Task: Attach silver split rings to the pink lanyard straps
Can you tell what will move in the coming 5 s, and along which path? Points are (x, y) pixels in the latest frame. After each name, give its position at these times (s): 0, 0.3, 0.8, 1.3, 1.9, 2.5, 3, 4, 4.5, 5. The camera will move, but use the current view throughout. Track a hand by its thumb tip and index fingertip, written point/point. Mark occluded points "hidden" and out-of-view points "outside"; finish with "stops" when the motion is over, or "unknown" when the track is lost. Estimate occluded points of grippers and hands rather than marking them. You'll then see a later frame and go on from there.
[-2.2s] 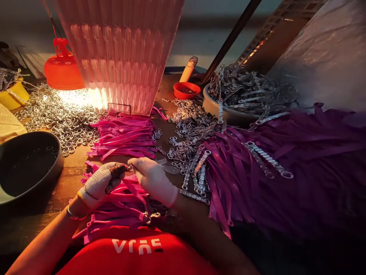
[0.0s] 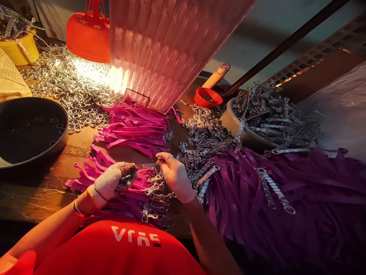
pink lanyard strap: hidden hidden hidden (122, 129) (120, 180) (115, 165) (134, 166) (133, 165) (128, 183) hidden
handful of silver split rings: (127, 182) (124, 191) (121, 188) (115, 164) (118, 180) (122, 202) hidden hidden hidden hidden
left hand: (136, 166)/(134, 174) (138, 174)/(132, 185) (135, 171)/(130, 178) (117, 153)/(119, 150) (132, 179)/(142, 170) (139, 177)/(129, 189) (142, 186)/(139, 189) (141, 186)/(138, 194) (114, 172)/(117, 166) (121, 206)/(128, 199)
right hand: (161, 160)/(156, 156) (141, 174)/(132, 166) (135, 174)/(136, 180) (128, 124)/(130, 127) (134, 176)/(131, 179) (143, 181)/(138, 172) (144, 178)/(140, 174) (140, 187)/(141, 184) (148, 191)/(154, 188) (177, 159)/(174, 159)

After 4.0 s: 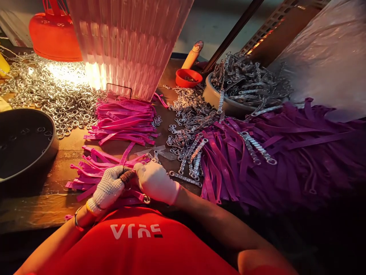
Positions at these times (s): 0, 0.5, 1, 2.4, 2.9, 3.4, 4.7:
pink lanyard strap: (126, 155) (124, 172) hidden hidden hidden hidden hidden
pink lanyard strap: hidden hidden hidden hidden (122, 133) (114, 150) (126, 170)
left hand: (136, 172)/(135, 179) (108, 164)/(111, 158) (123, 196)/(129, 188) unknown
right hand: (137, 174)/(138, 171) (145, 176)/(151, 172) (168, 142)/(165, 143) (147, 163)/(149, 174) (152, 158)/(146, 153) (141, 168)/(135, 164) (144, 175)/(148, 168)

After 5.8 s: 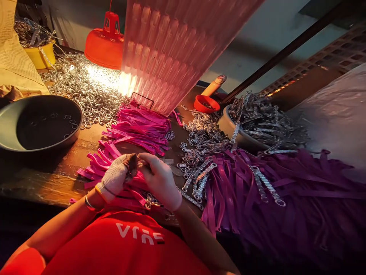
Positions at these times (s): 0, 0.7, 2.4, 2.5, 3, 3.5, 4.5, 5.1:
pink lanyard strap: hidden hidden (136, 157) (135, 164) (134, 165) (131, 158) hidden hidden
handful of silver split rings: hidden hidden hidden hidden (121, 202) (119, 187) (117, 166) (128, 182)
left hand: (139, 163)/(137, 167) (144, 171)/(136, 181) (146, 165)/(148, 156) (149, 168)/(151, 165) (143, 172)/(138, 189) (142, 186)/(139, 192) (128, 151)/(134, 158) (142, 173)/(146, 164)
right hand: (140, 166)/(134, 158) (146, 174)/(137, 166) (148, 169)/(144, 173) (142, 178)/(139, 184) (151, 181)/(146, 171) (148, 181)/(144, 175) (180, 166)/(178, 164) (164, 168)/(159, 162)

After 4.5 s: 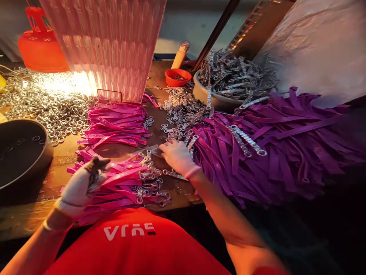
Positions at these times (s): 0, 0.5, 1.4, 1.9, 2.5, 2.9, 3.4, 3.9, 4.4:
pink lanyard strap: hidden hidden hidden hidden hidden (117, 132) (119, 132) (104, 157) (102, 159)
handful of silver split rings: (92, 179) (108, 190) (109, 208) hidden hidden hidden hidden hidden hidden
left hand: (99, 159)/(110, 163) (118, 177)/(124, 165) (121, 185)/(124, 191) (122, 178)/(116, 190) (139, 137)/(138, 137) (135, 134)/(134, 134) (143, 134)/(142, 132) (123, 167)/(117, 179) (122, 182)/(125, 184)
right hand: (162, 154)/(161, 152) (143, 163)/(138, 158) (124, 193)/(111, 187) (127, 182)/(126, 186) (131, 173)/(132, 173) (142, 164)/(136, 159) (138, 169)/(132, 161) (129, 171)/(123, 168) (128, 176)/(123, 169)

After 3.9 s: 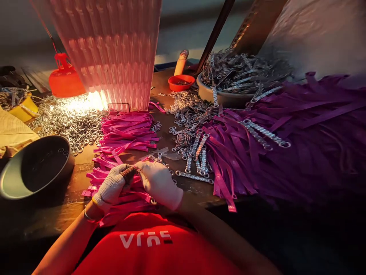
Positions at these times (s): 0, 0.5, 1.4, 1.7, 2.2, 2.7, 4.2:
handful of silver split rings: hidden hidden hidden (123, 179) (122, 196) (120, 209) hidden
left hand: (135, 167)/(131, 180) (136, 183)/(139, 185) (106, 168)/(111, 165) (125, 168)/(128, 162) (130, 177)/(131, 186) (130, 183)/(130, 194) unknown
right hand: (141, 172)/(136, 170) (141, 177)/(136, 171) (157, 145)/(160, 149) (156, 125)/(159, 123) (160, 133)/(158, 131) (137, 184)/(130, 179) (159, 158)/(154, 155)

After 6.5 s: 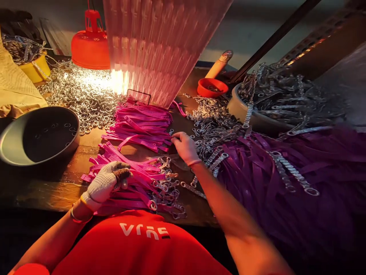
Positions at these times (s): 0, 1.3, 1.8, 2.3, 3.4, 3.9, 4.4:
pink lanyard strap: hidden (125, 141) (126, 147) (138, 197) (143, 200) (132, 177) hidden
handful of silver split rings: hidden hidden hidden (104, 176) hidden hidden (134, 168)
left hand: (131, 170)/(129, 169) (127, 162)/(132, 162) (129, 157)/(133, 161) (115, 152)/(119, 156) (139, 181)/(139, 187) unknown
right hand: (172, 139)/(170, 138) (138, 150)/(139, 150) (134, 156)/(136, 163) (136, 182)/(131, 182) (144, 182)/(146, 178) (149, 187)/(158, 184) (175, 136)/(177, 133)

